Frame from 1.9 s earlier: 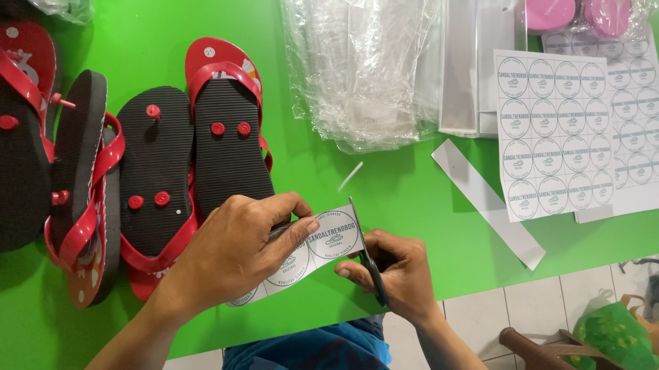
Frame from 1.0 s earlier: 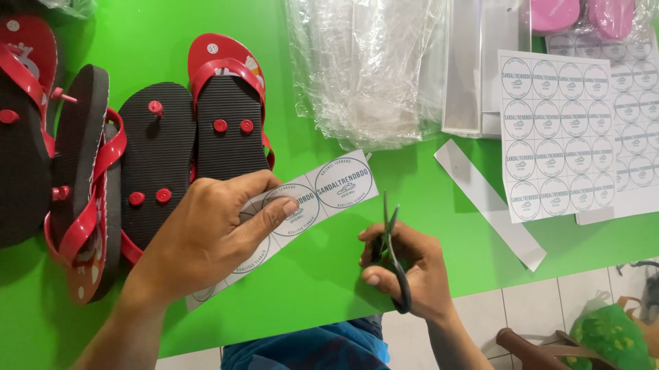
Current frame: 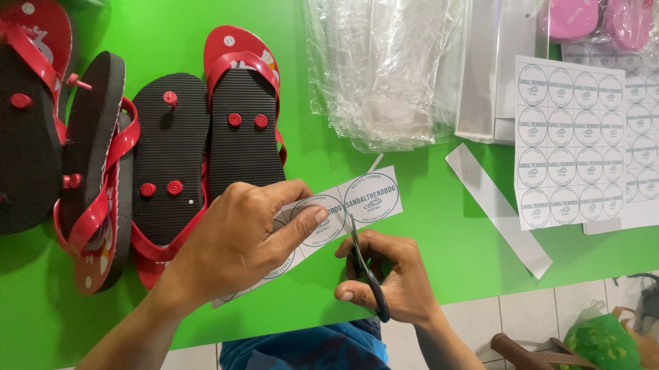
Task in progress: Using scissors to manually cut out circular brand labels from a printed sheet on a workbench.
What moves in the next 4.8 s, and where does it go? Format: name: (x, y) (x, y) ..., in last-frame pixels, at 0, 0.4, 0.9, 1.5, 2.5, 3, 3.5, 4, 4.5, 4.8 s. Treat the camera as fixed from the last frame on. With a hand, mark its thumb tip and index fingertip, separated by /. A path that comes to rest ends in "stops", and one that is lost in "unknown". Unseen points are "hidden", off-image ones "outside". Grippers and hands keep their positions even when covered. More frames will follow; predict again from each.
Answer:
strip of printed round labels: (310, 228) (310, 229) (310, 228) (311, 230) (312, 231) (313, 231) (315, 236) (317, 240) stops
left hand: (324, 212)/(296, 232) (324, 212)/(302, 230) (324, 212)/(300, 230) (325, 213)/(301, 231) (327, 215)/(306, 229) (329, 216)/(306, 229) (332, 220)/(310, 233) (335, 224)/(316, 234) stops
right hand: (337, 293)/(341, 261) (337, 294)/(341, 261) (338, 296)/(340, 260) (338, 293)/(345, 266) (335, 284)/(347, 266) (336, 280)/(349, 265) stops

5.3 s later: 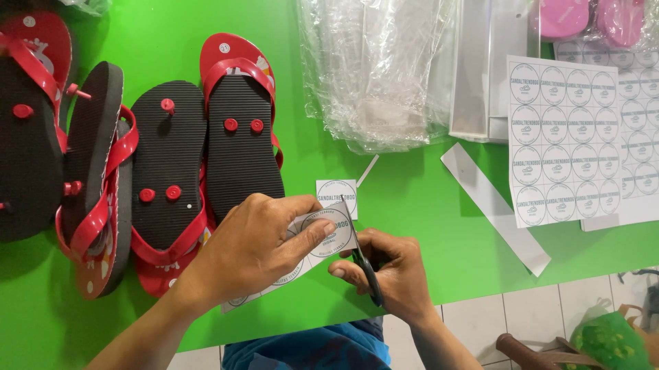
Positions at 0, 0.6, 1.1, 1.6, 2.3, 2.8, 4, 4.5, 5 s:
black-handled scissors: (361, 257) (419, 216) (372, 269) (362, 270) (363, 270) (362, 267) (360, 262) stops
strip of printed round labels: (301, 250) (318, 232) (306, 207) (315, 220) (316, 220) (316, 221) (318, 225) stops
left hand: (332, 225)/(306, 240) (322, 228)/(303, 231) (303, 194)/(288, 218) (315, 209)/(290, 226) (316, 210)/(291, 228) (316, 209)/(291, 229) (321, 213)/(297, 230) (323, 216)/(292, 234) (324, 217)/(295, 233)
right hand: (330, 270)/(350, 268) (381, 224)/(389, 206) (347, 297)/(350, 264) (336, 293)/(338, 264) (337, 296)/(337, 264) (335, 288)/(341, 267) (331, 278)/(346, 269) (333, 279)/(342, 263) (331, 276)/(344, 264)

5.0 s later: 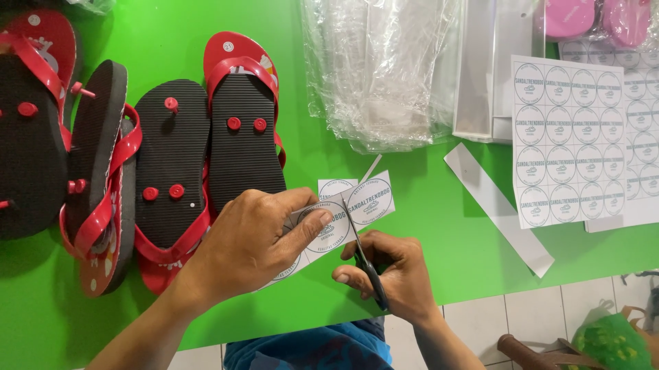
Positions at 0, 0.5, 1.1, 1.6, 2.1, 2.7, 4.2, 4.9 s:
black-handled scissors: (364, 258) (364, 259) (364, 256) (364, 256) (386, 239) (416, 230) (360, 266) (360, 266)
strip of printed round labels: (323, 227) (326, 233) (324, 233) (317, 241) (317, 242) (335, 202) stops
left hand: (328, 217)/(299, 232) (332, 220)/(302, 238) (333, 220)/(300, 237) (333, 220)/(299, 237) (336, 224)/(315, 233) (321, 202)/(315, 212) (322, 202)/(309, 211) (322, 203)/(309, 210)
right hand: (334, 276)/(347, 263) (338, 276)/(347, 263) (333, 271)/(367, 275) (334, 271)/(352, 268) (351, 249)/(357, 229) (385, 240)/(385, 210) (335, 287)/(340, 259) (334, 287)/(339, 259)

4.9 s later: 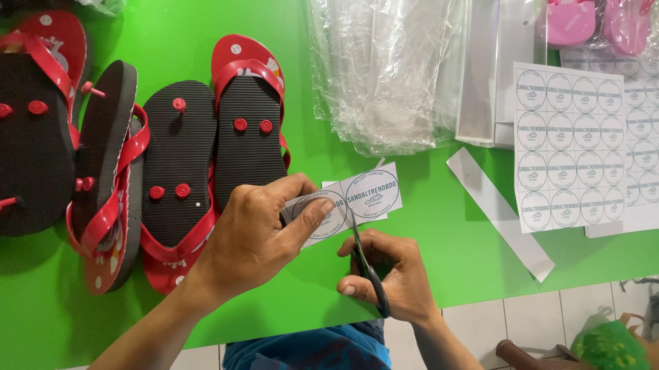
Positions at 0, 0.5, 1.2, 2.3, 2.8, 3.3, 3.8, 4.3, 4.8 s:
black-handled scissors: (366, 267) (366, 264) (364, 260) (366, 258) (366, 256) (366, 254) (367, 254) (370, 249) (416, 228)
strip of printed round labels: (344, 203) (344, 204) (342, 203) (347, 213) (345, 213) (343, 217) (334, 223) (330, 226) (354, 247)
square label with round logo: hidden hidden hidden hidden hidden (378, 202) (381, 203) (330, 179) (330, 179)
left hand: (330, 204)/(316, 210) (331, 204)/(316, 212) (330, 203)/(313, 215) (339, 212)/(324, 227) (339, 212)/(324, 227) (341, 215)/(324, 230) (343, 218)/(329, 230) (343, 216)/(327, 230) (346, 249)/(337, 244)
right hand: (340, 287)/(344, 260) (340, 281)/(344, 262) (337, 277)/(347, 262) (341, 274)/(347, 258) (338, 272)/(350, 259) (340, 271)/(355, 264) (341, 272)/(360, 266) (342, 265)/(348, 251) (377, 235)/(389, 212)

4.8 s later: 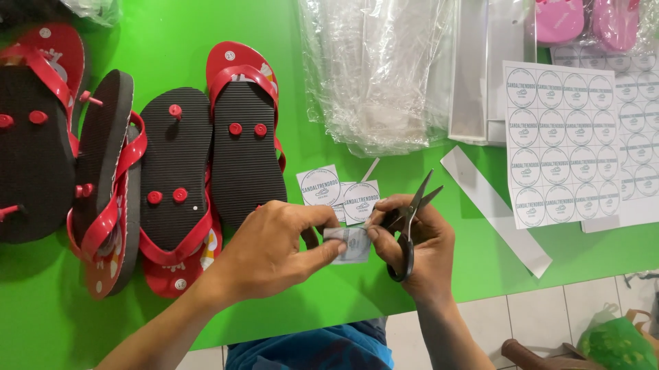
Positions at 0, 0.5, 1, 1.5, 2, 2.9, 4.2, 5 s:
black-handled scissors: (407, 224) (389, 242) (368, 257) (369, 254) (370, 251) (371, 244) (375, 242) (378, 240)
strip of printed round labels: (347, 245) (335, 194) (336, 193) (337, 194) (336, 192) (336, 192) (345, 200) (349, 204)
left hand: (339, 247)/(331, 242) (335, 211)/(343, 191) (337, 210)/(341, 195) (338, 210)/(343, 191) (339, 209)/(342, 194) (339, 209)/(342, 193) (348, 215)/(343, 213) (350, 220)/(336, 224)
right hand: (369, 232)/(380, 209) (361, 266)/(363, 223) (339, 272)/(344, 227) (340, 270)/(346, 229) (342, 264)/(348, 229) (341, 258)/(356, 248) (344, 254)/(358, 249) (348, 250)/(352, 235)

